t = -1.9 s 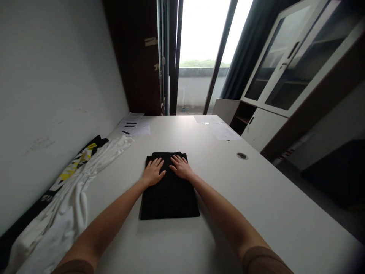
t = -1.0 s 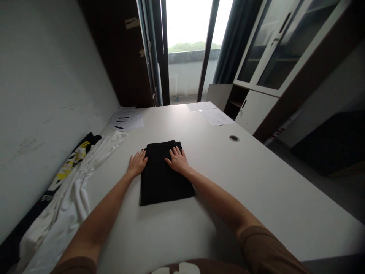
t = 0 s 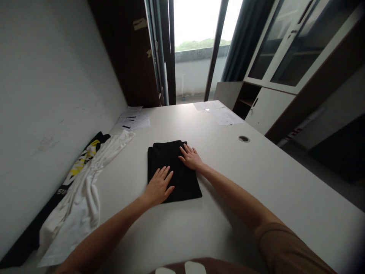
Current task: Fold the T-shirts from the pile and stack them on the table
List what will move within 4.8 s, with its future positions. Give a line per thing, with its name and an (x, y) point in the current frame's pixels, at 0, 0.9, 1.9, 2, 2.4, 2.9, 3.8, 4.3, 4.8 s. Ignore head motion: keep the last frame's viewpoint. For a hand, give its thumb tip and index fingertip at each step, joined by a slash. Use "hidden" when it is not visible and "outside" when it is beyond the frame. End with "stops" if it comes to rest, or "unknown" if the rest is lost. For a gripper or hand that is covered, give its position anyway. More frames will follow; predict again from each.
folded black T-shirt: (173, 170) (173, 170) (173, 170) (173, 170) (173, 170) (173, 170) (169, 172) (220, 151) (238, 146)
white T-shirt: (87, 185) (87, 185) (87, 185) (87, 185) (87, 185) (87, 185) (87, 185) (87, 185) (97, 173)
left hand: (174, 189)/(176, 174) (180, 173)/(181, 163) (161, 161)/(158, 152) (164, 167)/(162, 156) (165, 180)/(161, 165) (155, 189)/(154, 174) (143, 190)/(142, 177) (124, 185)/(123, 174) (93, 184)/(88, 181)
right hand: (178, 158)/(179, 149) (183, 158)/(185, 152) (175, 152)/(179, 145) (174, 155)/(178, 147) (175, 174)/(179, 159) (187, 184)/(187, 169) (183, 162)/(178, 155) (232, 142)/(225, 138) (235, 138)/(237, 131)

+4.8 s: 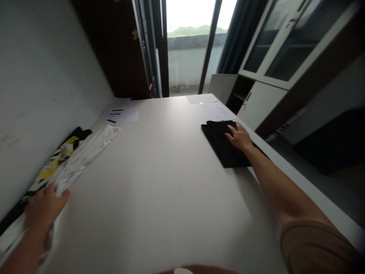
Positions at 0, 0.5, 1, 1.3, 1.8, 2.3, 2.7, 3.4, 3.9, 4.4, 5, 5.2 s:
white T-shirt: (66, 179) (66, 190) (109, 183) (152, 194) (158, 190) (157, 188) (153, 188) (153, 189) (154, 189) (152, 196) (151, 196) (142, 200)
left hand: (67, 189)/(61, 185) (73, 180)/(68, 170) (140, 173)/(138, 159) (149, 170)/(152, 165) (138, 141)/(132, 138) (135, 142)/(134, 143) (126, 143)/(126, 146) (124, 144)/(126, 146) (142, 154)/(142, 148) (135, 143)/(138, 146) (134, 141)/(137, 142) (140, 141)/(143, 141)
right hand: (226, 135)/(230, 127) (217, 140)/(219, 135) (178, 145)/(178, 141) (172, 148)/(171, 143) (167, 153)/(162, 145) (173, 148)/(168, 144) (177, 145)/(173, 143) (177, 144)/(174, 143) (160, 159)/(159, 155) (164, 148)/(165, 153) (170, 142)/(169, 142) (158, 149)/(155, 144)

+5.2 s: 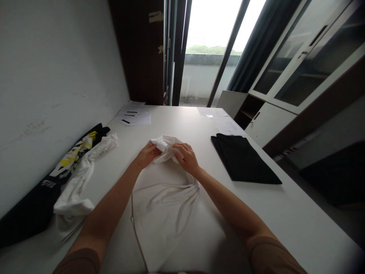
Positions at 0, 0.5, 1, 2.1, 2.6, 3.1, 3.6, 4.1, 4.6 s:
white T-shirt: (170, 195) (169, 195) (171, 193) (167, 169) (144, 177) (154, 152) (160, 198) (163, 190) (169, 175)
left hand: (158, 143)/(160, 143) (162, 148)/(164, 148) (166, 152)/(160, 154) (119, 127)/(113, 132) (34, 104)/(36, 101) (19, 38)/(8, 34) (136, 144)/(134, 144) (154, 143)/(154, 144) unknown
right hand: (175, 153)/(172, 148) (184, 147)/(184, 151) (196, 140)/(198, 141) unknown

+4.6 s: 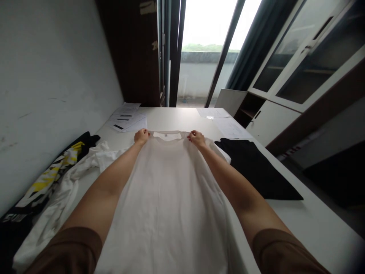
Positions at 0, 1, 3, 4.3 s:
white T-shirt: (168, 190) (161, 186) (154, 236) (171, 191)
right hand: (190, 135)/(188, 135) (219, 252)/(214, 253) outside (231, 162)/(232, 158)

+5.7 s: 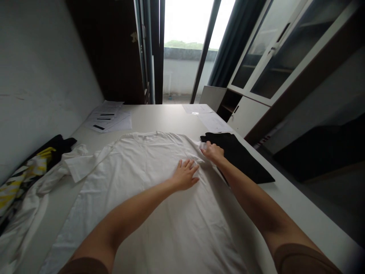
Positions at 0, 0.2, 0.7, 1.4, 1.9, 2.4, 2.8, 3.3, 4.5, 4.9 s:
left hand: (199, 179)/(199, 167) (200, 180)/(200, 167) (199, 178)/(199, 165) (197, 177)/(198, 166) (196, 177)/(197, 166) (196, 177)/(196, 166) (196, 177)/(196, 167) (199, 183)/(199, 169) (141, 160)/(139, 151) unknown
right hand: (202, 148)/(208, 144) (201, 150)/(206, 142) (200, 154)/(195, 150) (210, 144)/(205, 139) (205, 142)/(204, 135) (202, 149)/(199, 142) (200, 149)/(196, 146) (215, 145)/(210, 141) (172, 143)/(174, 137) (166, 140)/(168, 134)

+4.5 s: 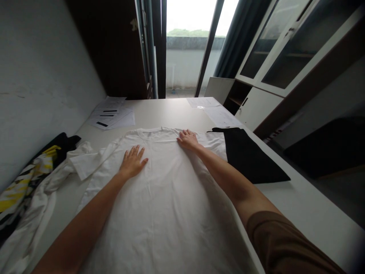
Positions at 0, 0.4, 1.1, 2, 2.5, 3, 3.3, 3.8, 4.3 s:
right hand: (177, 140)/(178, 133) (170, 136)/(172, 130) (173, 146)/(173, 139) (189, 150)/(190, 142) stops

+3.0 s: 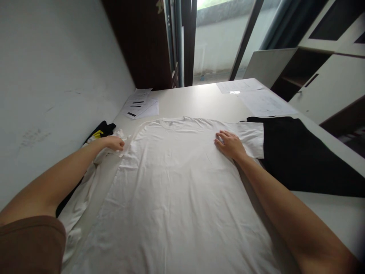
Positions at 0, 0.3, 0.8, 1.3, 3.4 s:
left hand: (122, 151)/(119, 149) (124, 150)/(119, 149) (116, 128)/(110, 129) (116, 139)/(108, 135) (106, 141)/(106, 138)

